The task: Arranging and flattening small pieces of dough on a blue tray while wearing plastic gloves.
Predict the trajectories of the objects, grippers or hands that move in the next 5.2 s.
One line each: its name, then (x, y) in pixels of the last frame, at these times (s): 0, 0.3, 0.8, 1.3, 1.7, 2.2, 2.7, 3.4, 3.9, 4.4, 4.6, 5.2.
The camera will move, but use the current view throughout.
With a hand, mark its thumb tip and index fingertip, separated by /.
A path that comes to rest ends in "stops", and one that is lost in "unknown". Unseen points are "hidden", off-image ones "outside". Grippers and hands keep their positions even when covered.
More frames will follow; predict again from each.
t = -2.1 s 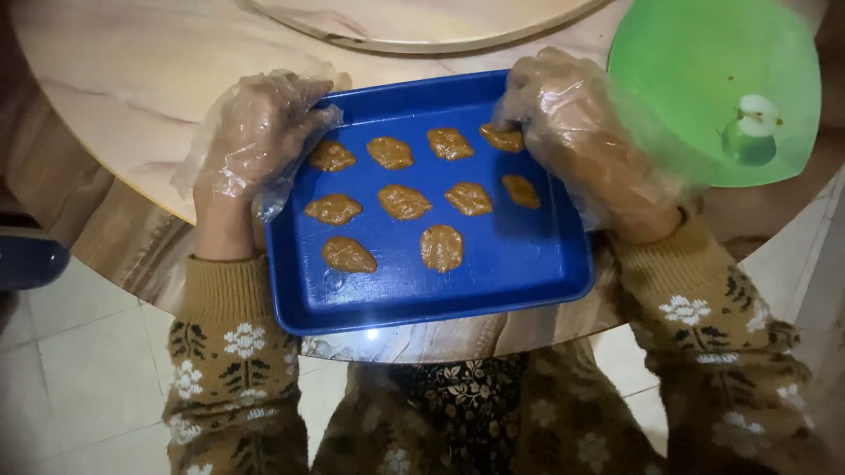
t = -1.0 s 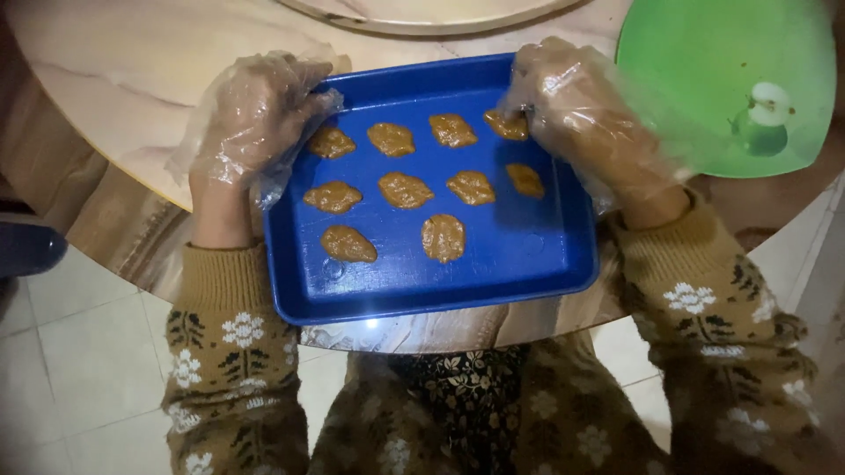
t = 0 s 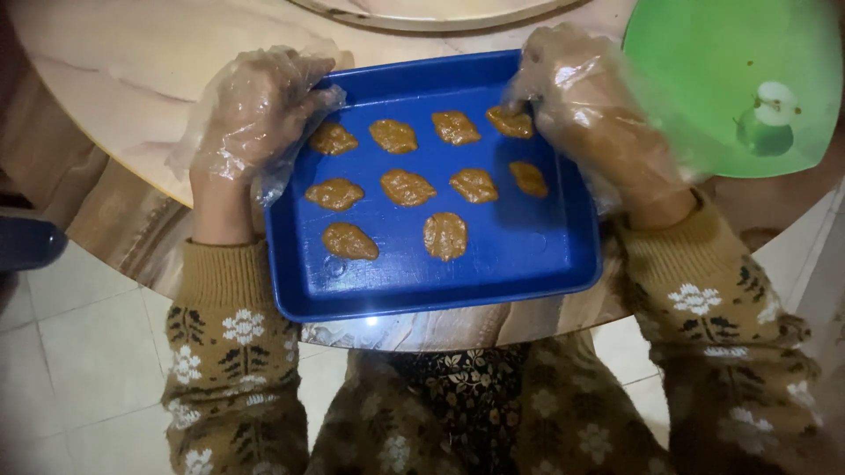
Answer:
right hand: (528, 83)/(532, 99) (529, 96)/(517, 121) (535, 94)/(532, 91) (540, 103)/(528, 119) (529, 117)/(524, 119) (534, 118)/(538, 103) (527, 102)/(536, 113) (533, 100)/(498, 101) (523, 112)/(517, 137) (505, 101)/(495, 79) (487, 115)/(491, 106) (518, 109)/(504, 120)

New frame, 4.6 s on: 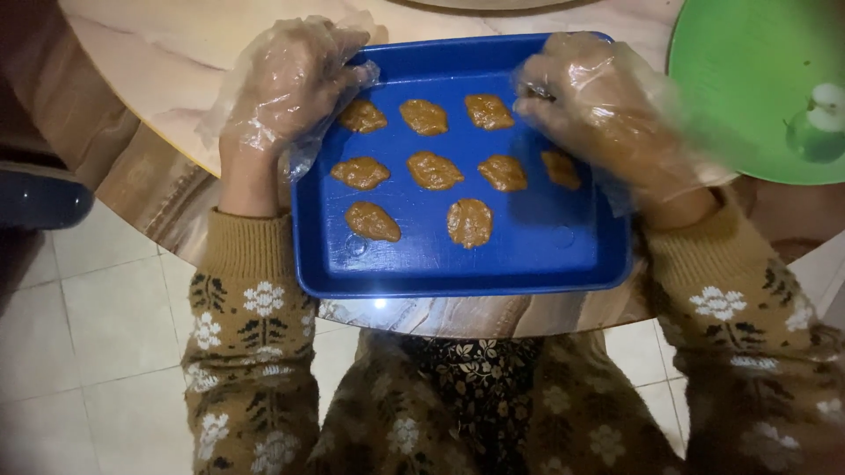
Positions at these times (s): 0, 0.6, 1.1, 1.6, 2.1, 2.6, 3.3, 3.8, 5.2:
right hand: (520, 102)/(525, 92) (555, 96)/(539, 107) (559, 114)/(541, 115) (597, 110)/(570, 99) (552, 130)/(567, 109) (565, 110)/(572, 112) (581, 100)/(550, 92) (569, 103)/(532, 94) (593, 115)/(562, 108)

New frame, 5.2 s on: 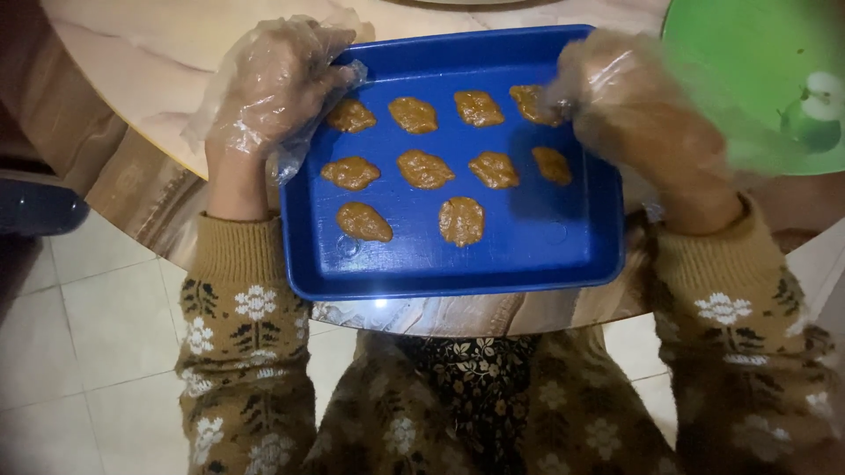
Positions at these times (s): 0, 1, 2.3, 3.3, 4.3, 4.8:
right hand: (582, 113)/(552, 105) (570, 103)/(556, 98) (559, 72)/(545, 76) (570, 70)/(538, 83) (558, 94)/(534, 115) (579, 96)/(557, 116)

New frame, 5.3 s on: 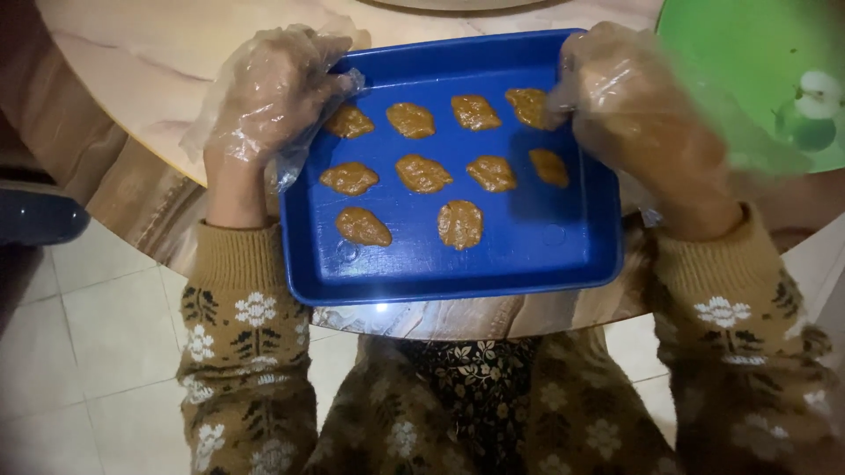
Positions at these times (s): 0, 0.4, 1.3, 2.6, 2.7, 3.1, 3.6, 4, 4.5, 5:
right hand: (585, 100)/(554, 115) (544, 86)/(561, 129) (558, 87)/(519, 95) (558, 94)/(519, 95) (566, 98)/(525, 91) (568, 96)/(526, 110) (533, 98)/(570, 91) (558, 77)/(549, 93) (567, 105)/(552, 120) (567, 110)/(551, 112)

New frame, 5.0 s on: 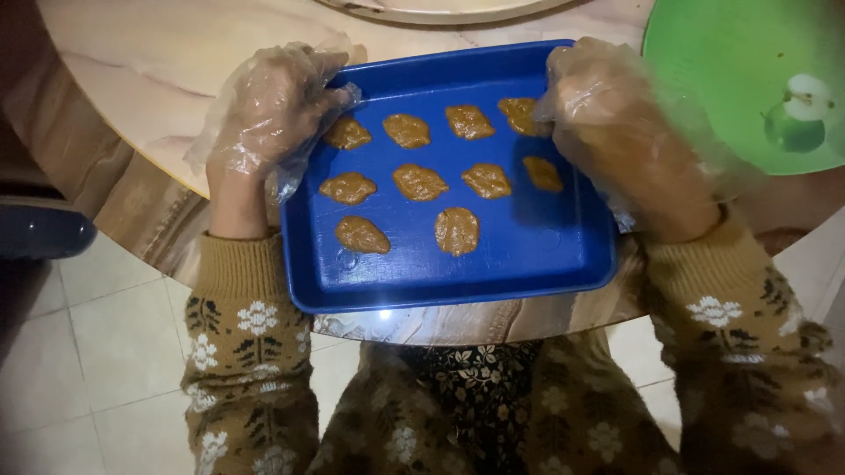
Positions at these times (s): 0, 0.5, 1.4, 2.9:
right hand: (554, 118)/(540, 120) (557, 108)/(542, 117) (656, 44)/outside (507, 116)/(491, 88)

